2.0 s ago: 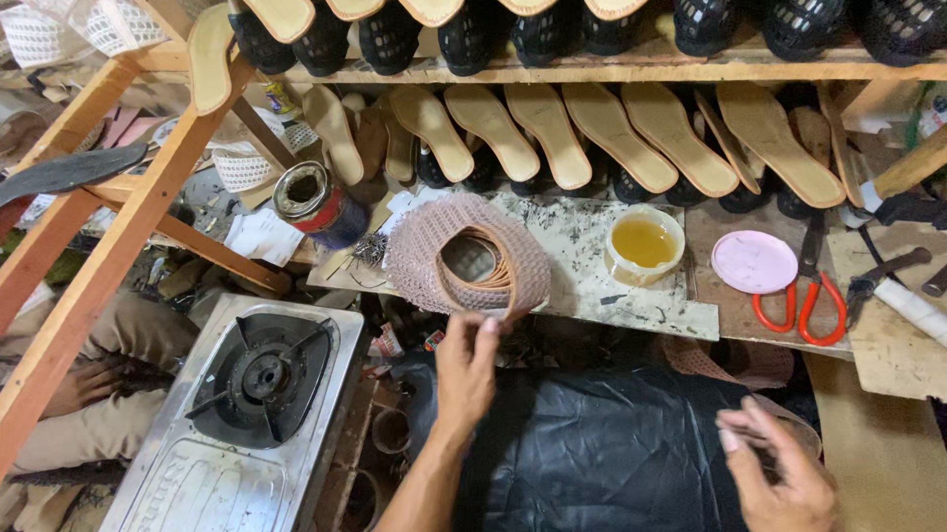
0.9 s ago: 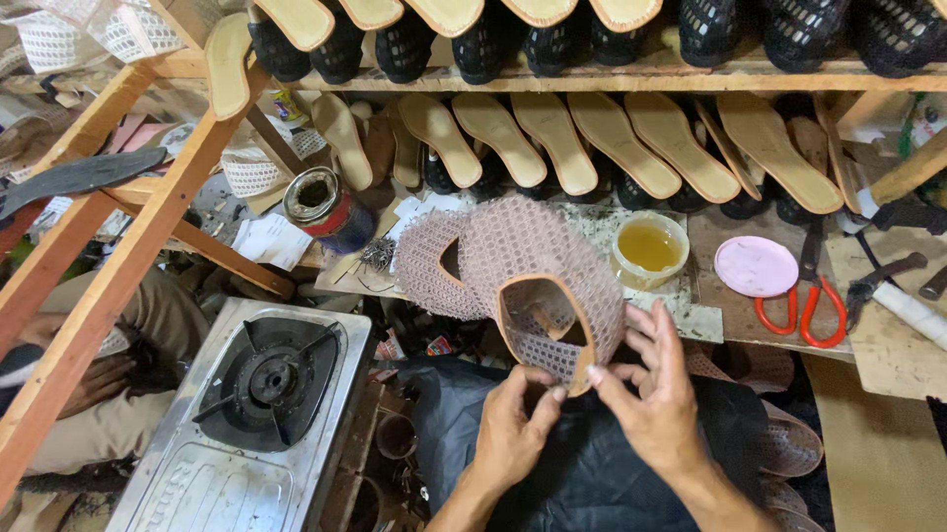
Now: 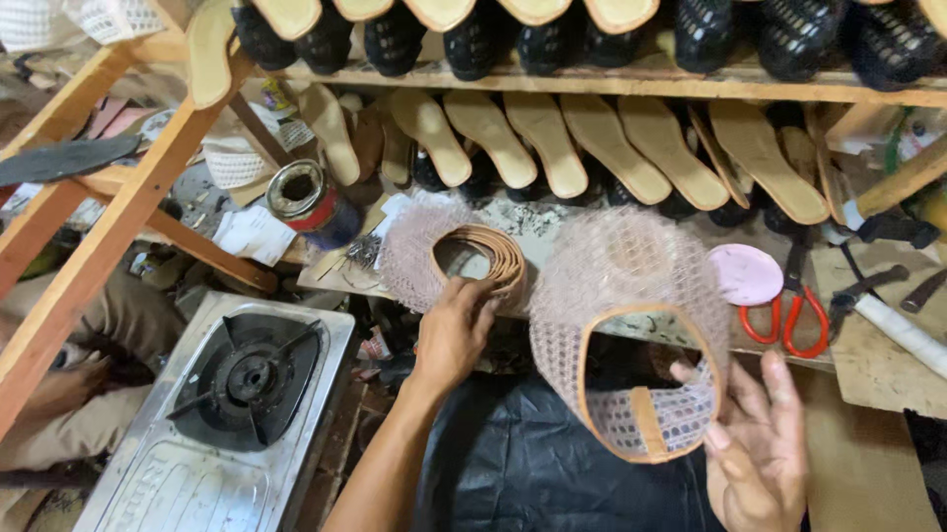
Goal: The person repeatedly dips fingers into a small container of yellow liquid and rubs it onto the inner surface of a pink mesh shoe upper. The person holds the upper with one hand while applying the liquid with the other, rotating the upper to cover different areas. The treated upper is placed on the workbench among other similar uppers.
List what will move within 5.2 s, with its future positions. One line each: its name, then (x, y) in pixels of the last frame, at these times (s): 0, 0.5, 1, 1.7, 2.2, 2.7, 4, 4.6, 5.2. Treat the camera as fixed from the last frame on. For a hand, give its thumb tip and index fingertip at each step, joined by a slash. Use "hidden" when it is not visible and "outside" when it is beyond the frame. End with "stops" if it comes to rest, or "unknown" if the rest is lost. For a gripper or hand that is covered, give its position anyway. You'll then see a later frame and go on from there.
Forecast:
pink mesh shoe upper: (629, 303) (546, 424) (576, 423) (553, 451) (537, 466) (530, 475) (473, 441) (520, 450) (524, 451)
left hand: (494, 303)/(492, 282) (525, 363)/(521, 331) (555, 473)/(582, 452) (553, 426)/(557, 399) (529, 429)/(538, 421) (533, 451)/(531, 449) (538, 389)/(550, 390) (549, 391)/(563, 393) (553, 388)/(562, 387)
right hand: (712, 432)/(772, 351) (609, 492)/(660, 413) (627, 406)/(648, 342) (594, 435)/(613, 362) (585, 420)/(587, 357) (610, 298)/(632, 255) (612, 395)/(602, 363) (615, 425)/(579, 403) (611, 417)/(580, 404)

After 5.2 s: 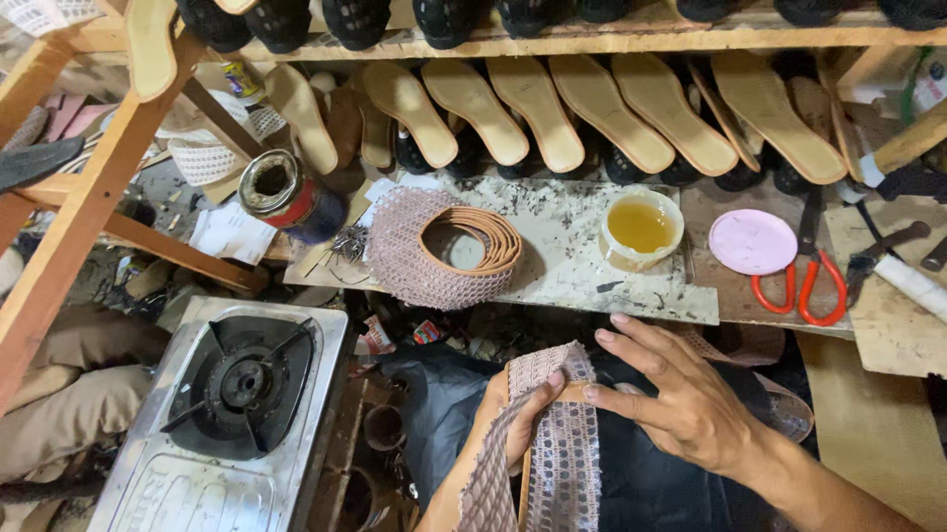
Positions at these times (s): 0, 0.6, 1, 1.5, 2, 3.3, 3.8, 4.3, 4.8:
pink mesh shoe upper: (533, 440) (522, 432) (506, 429) (535, 427) (483, 409) (515, 412) (503, 415) (517, 418) (530, 429)
left hand: (559, 375)/(568, 372) (527, 379)/(534, 369) (519, 363)/(523, 354) (540, 369)/(552, 360) (489, 338)/(512, 335) (498, 337)/(508, 323) (509, 339)/(526, 330) (530, 346)/(550, 334) (530, 339)/(546, 334)
right hand: (620, 401)/(588, 391) (643, 293)/(642, 258) (635, 279)/(651, 264) (616, 388)/(581, 366) (625, 283)/(634, 235) (629, 278)/(631, 238) (603, 369)/(596, 337) (610, 379)/(577, 359) (592, 364)/(585, 304)

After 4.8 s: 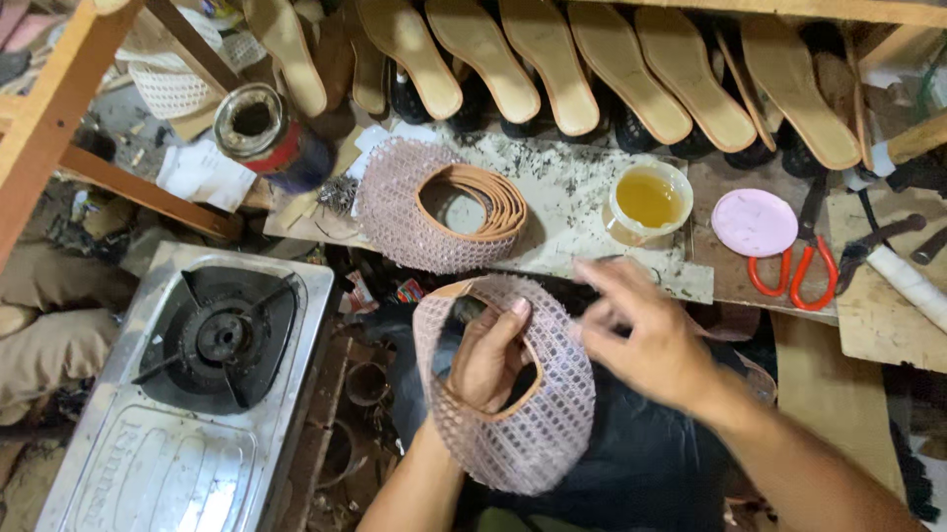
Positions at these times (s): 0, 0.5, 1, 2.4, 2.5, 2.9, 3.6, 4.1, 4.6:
pink mesh shoe upper: (518, 396) (502, 382) (511, 371) (516, 380) (527, 394) (494, 384) (509, 391) (509, 384) (500, 400)
left hand: (523, 307)/(539, 303) (512, 303)/(525, 293) (526, 286)/(544, 277) (518, 301)/(541, 298) (552, 335)/(566, 343) (512, 337)/(530, 336) (532, 338)/(555, 347) (522, 321)/(551, 327) (530, 354)/(552, 352)
right hand: (584, 336)/(582, 276) (630, 225)/(650, 184) (646, 264)/(652, 251) (581, 365)/(580, 301) (587, 346)/(582, 289) (630, 239)/(650, 213) (613, 356)/(586, 345) (590, 368)/(584, 316) (632, 237)/(649, 206)

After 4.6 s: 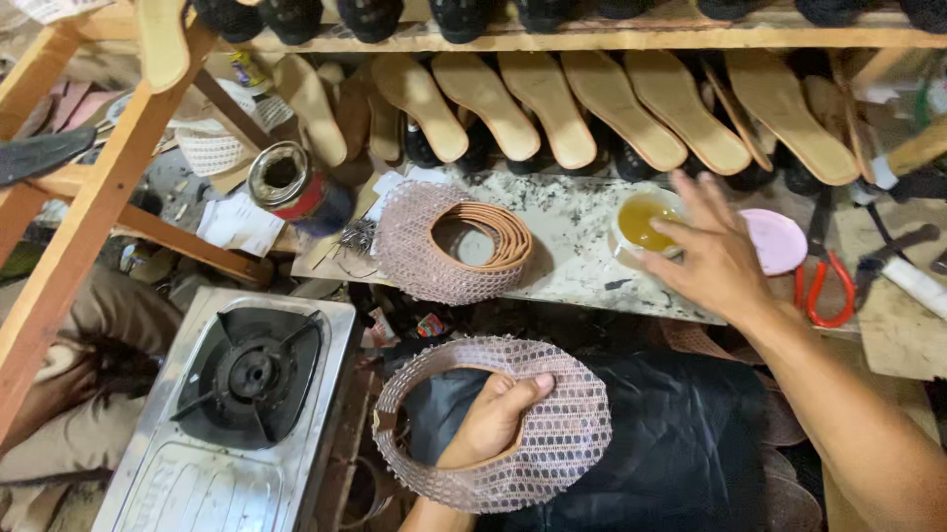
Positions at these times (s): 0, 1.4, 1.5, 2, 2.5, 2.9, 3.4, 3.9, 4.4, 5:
pink mesh shoe upper: (518, 429) (527, 442) (519, 444) (526, 445) (524, 449) (513, 427) (534, 418) (534, 412) (539, 424) (533, 412)
left hand: (546, 382)/(568, 379) (545, 385)/(557, 370) (539, 384)/(556, 372) (560, 396)/(585, 377) (550, 394)/(574, 377) (536, 369)/(559, 353) (518, 363)/(530, 378) (540, 380)/(558, 354) (545, 394)/(564, 357) (525, 356)/(540, 337)
right hand: (641, 261)/(656, 231) (632, 267)/(647, 222) (638, 265)/(651, 233) (629, 395)/(596, 373) (638, 399)/(608, 384) (625, 398)/(601, 388) (635, 282)/(644, 233) (601, 397)/(586, 366) (630, 369)/(598, 359) (612, 395)/(598, 359)

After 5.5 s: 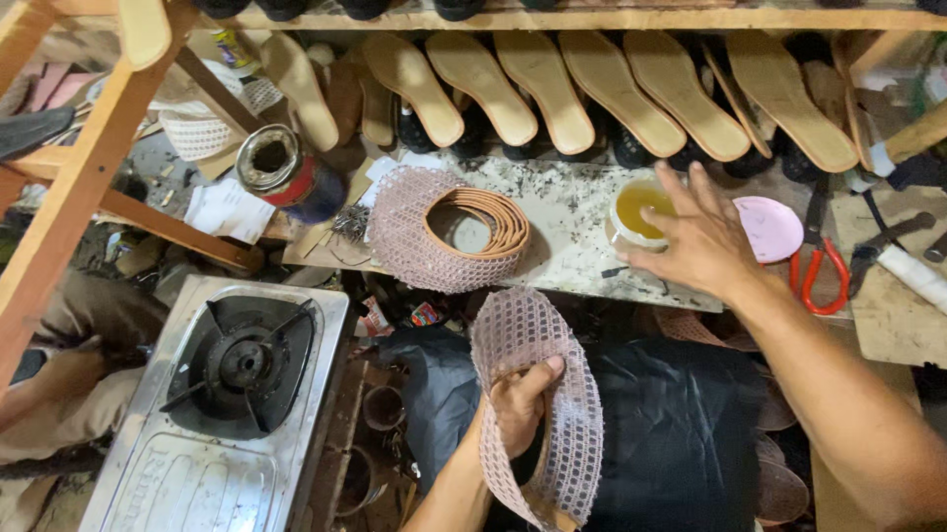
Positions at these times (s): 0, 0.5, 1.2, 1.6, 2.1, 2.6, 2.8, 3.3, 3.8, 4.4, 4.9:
pink mesh shoe upper: (542, 399) (542, 404) (537, 401) (526, 385) (524, 388) (520, 378) (539, 380) (508, 355) (509, 365) (516, 342) (512, 349)
left hand: (552, 365)/(561, 355) (560, 369)/(576, 354) (552, 371)/(560, 351) (529, 339)/(536, 328) (543, 357)/(545, 372) (549, 346)/(560, 371) (571, 357)/(585, 378) (537, 322)/(551, 345) (543, 355)/(547, 351) (547, 352)/(560, 357) (543, 340)/(559, 340)
right hand: (627, 256)/(645, 211) (611, 382)/(583, 355) (620, 376)/(593, 370) (608, 384)/(594, 346) (623, 255)/(636, 211) (598, 406)/(579, 367) (617, 374)/(590, 351) (606, 391)/(592, 368) (629, 274)/(637, 236) (593, 394)/(559, 370) (611, 405)/(583, 395)

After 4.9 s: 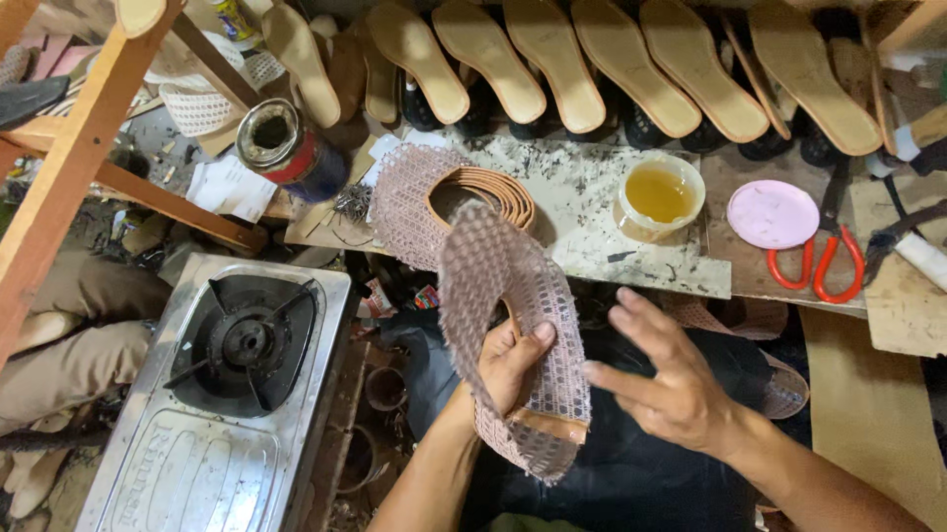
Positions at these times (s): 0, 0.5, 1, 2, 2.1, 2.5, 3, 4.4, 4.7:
pink mesh shoe upper: (515, 332) (524, 347) (507, 344) (806, 437) (795, 452) (808, 398) (783, 383) (776, 379) (776, 379)
pink mesh shoe upper: (436, 204) (436, 204) (436, 204) (436, 204) (436, 204) (436, 204) (436, 204) (509, 346) (587, 370)
left hand: (546, 324)/(562, 325) (539, 328)/(541, 304) (551, 340)/(570, 344) (648, 427)/(654, 364) (645, 428)/(653, 364) (644, 428)/(652, 363) (643, 431)/(651, 370) (566, 427)/(555, 405) (567, 499)/(556, 479)
right hand: (613, 390)/(585, 380) (609, 403)/(589, 404) (600, 386)/(578, 381) outside/(907, 504) (803, 526)/(885, 516) (764, 396)/(820, 403) (723, 368)/(730, 351) (636, 364)/(669, 292) (620, 321)/(633, 243)

